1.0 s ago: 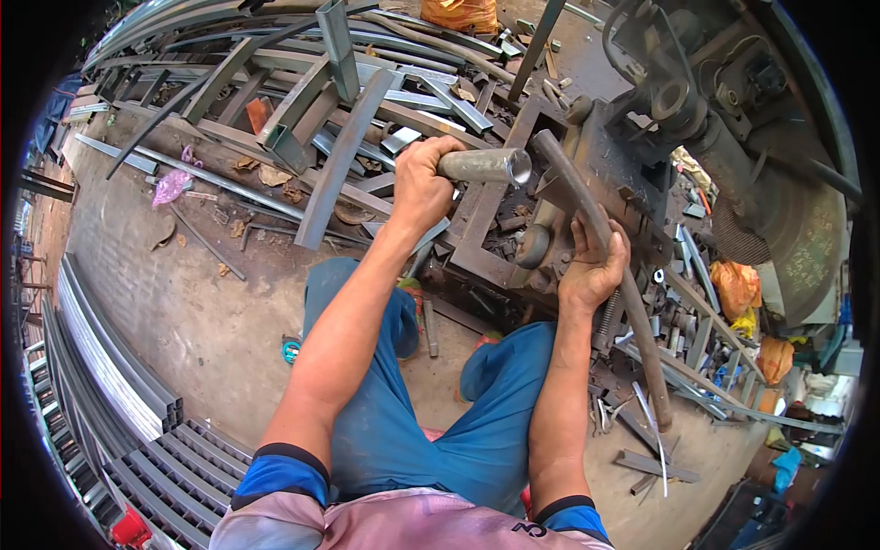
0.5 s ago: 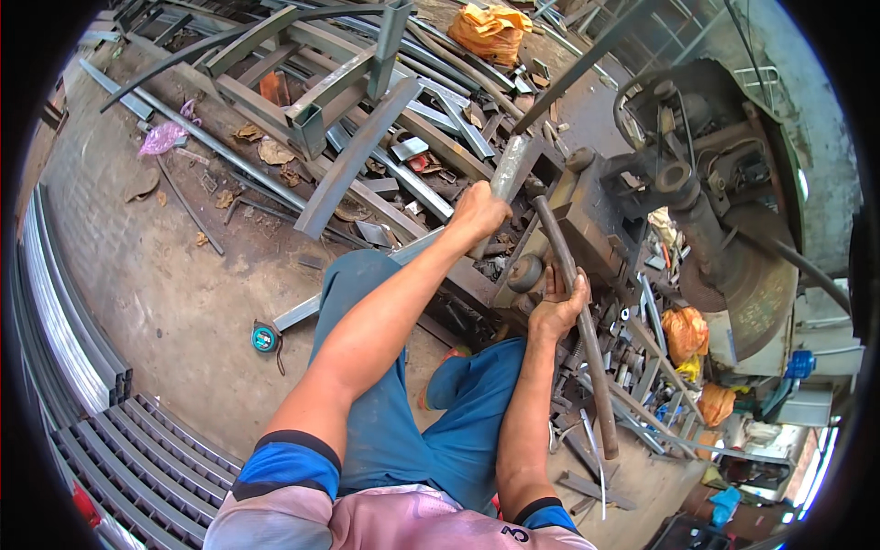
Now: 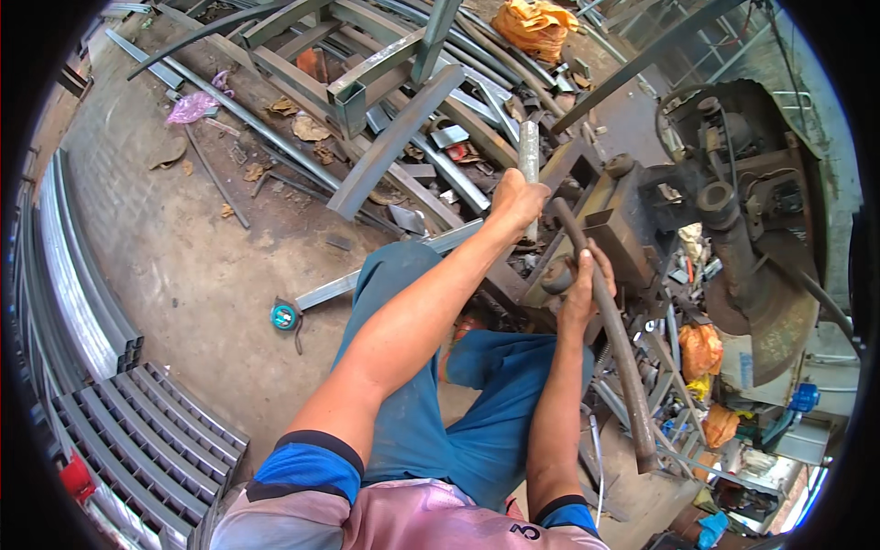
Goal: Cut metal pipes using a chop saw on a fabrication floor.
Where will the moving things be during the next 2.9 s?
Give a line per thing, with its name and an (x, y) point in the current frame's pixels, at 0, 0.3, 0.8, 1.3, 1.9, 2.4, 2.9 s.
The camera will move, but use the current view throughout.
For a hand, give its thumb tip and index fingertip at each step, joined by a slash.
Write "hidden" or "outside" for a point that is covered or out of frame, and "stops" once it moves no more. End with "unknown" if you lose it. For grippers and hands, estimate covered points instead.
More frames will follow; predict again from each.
short galvanized steel pipe: (529, 176) (530, 180) (541, 190) (490, 185) (504, 188) (501, 206) (485, 227)
long rusty brown pipe: (608, 308) (603, 303) (609, 312) (642, 308) (639, 305) (634, 302) (632, 308)
left hand: (550, 190)/(537, 198) (547, 196)/(539, 201) (542, 211)/(539, 200) (474, 183)/(493, 171) (494, 183)/(509, 176) (488, 200)/(510, 192) (469, 227)/(491, 226)
right hand: (589, 254)/(592, 244) (581, 248)/(583, 239) (590, 252)/(591, 243) (648, 309)/(643, 291) (644, 303)/(639, 286) (642, 302)/(634, 288) (637, 308)/(629, 296)

